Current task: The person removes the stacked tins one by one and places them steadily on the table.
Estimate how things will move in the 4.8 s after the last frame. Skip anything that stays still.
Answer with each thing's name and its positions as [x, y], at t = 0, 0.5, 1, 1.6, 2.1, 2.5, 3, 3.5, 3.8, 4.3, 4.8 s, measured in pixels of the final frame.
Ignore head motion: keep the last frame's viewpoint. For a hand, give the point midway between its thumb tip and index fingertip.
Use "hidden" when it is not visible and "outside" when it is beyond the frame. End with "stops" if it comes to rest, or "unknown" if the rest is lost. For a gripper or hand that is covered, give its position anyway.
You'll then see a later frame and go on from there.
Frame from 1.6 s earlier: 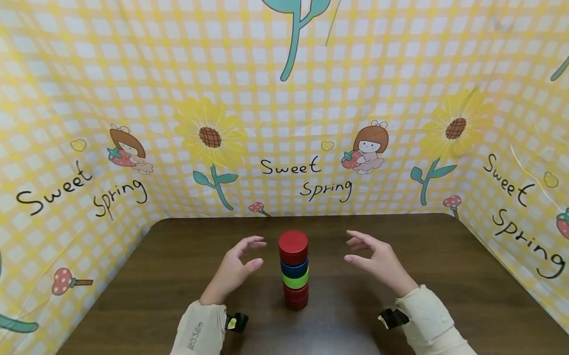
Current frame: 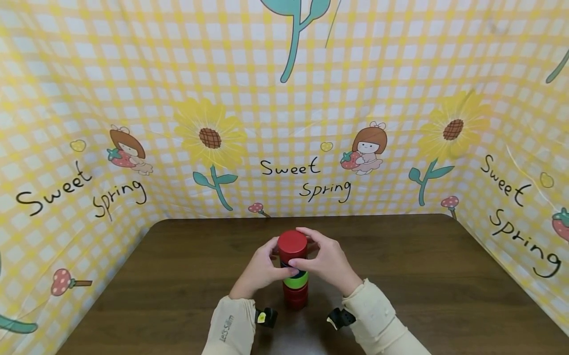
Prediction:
red round tin: [293, 246] [294, 246] [305, 243] [329, 241] [346, 243] [351, 249] [354, 257] [354, 264] [354, 270] [352, 274] [350, 279]
right hand: [284, 243] [285, 243] [296, 241] [319, 239] [335, 242] [340, 248] [343, 256] [343, 263] [343, 269] [341, 274] [338, 279]

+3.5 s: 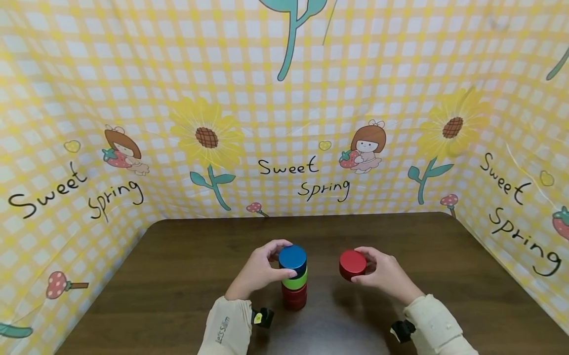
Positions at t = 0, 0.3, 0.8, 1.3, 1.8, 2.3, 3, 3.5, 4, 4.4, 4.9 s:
red round tin: [353, 264] [352, 270] [349, 273] [347, 279] [347, 285] [347, 288] [351, 289] [352, 291] [348, 294] stops
right hand: [341, 263] [342, 269] [340, 274] [337, 280] [337, 286] [338, 289] [341, 290] [342, 285] [337, 266] [321, 254] [299, 250]

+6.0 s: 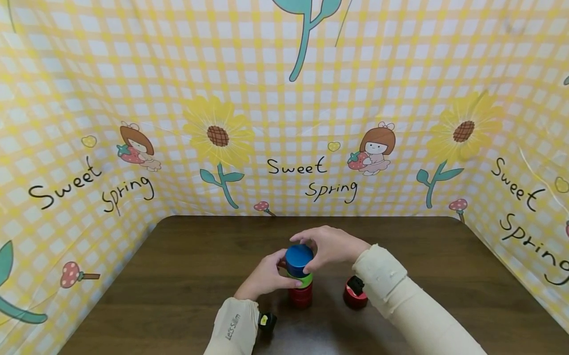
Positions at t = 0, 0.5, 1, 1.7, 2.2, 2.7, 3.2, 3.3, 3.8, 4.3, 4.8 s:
blue round tin: [299, 259] [298, 259] [299, 259] [299, 259] [304, 258] [320, 256] [338, 254] [340, 254] [350, 260] [375, 264] [385, 269]
right hand: [287, 255] [286, 255] [288, 253] [291, 255] [295, 255] [311, 253] [329, 251] [332, 251] [341, 257] [365, 260] [376, 266]

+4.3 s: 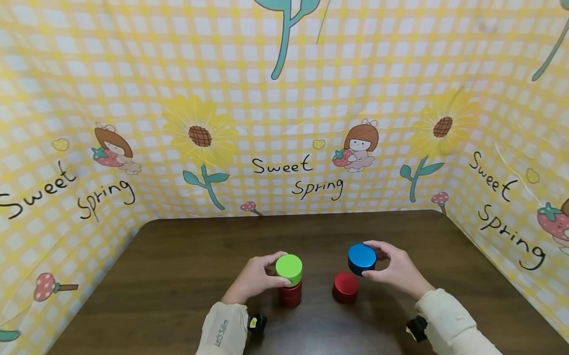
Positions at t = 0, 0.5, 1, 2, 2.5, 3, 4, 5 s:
blue round tin: [362, 259] [372, 264] [378, 268] [377, 266] [374, 272] [374, 275] [375, 284] [376, 287]
right hand: [352, 256] [363, 262] [368, 265] [367, 263] [364, 270] [363, 273] [365, 282] [369, 274]

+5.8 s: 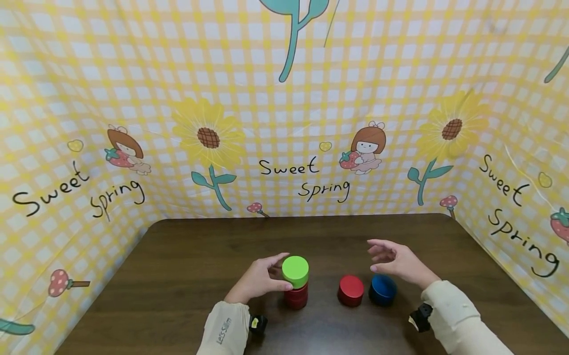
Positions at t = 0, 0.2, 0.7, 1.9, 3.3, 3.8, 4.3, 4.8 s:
lime green round tin: [295, 271] [295, 271] [295, 271] [295, 271] [294, 272] [300, 268] [312, 266] [327, 262]
left hand: [283, 267] [283, 269] [284, 270] [286, 279] [285, 285] [286, 279] stops
right hand: [358, 253] [353, 254] [339, 258] [294, 262] [287, 269] [291, 266] [303, 262] [318, 259]

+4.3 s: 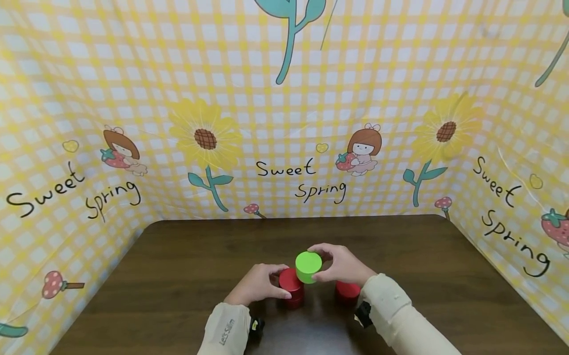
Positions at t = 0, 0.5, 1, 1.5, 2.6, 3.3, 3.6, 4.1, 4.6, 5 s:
lime green round tin: [309, 266] [323, 263] [334, 264] [354, 264] [393, 267] [408, 271] [411, 273] [413, 278] [410, 283] [409, 285]
right hand: [299, 263] [315, 260] [324, 260] [345, 261] [382, 263] [397, 268] [401, 269] [403, 274] [401, 279] [399, 281]

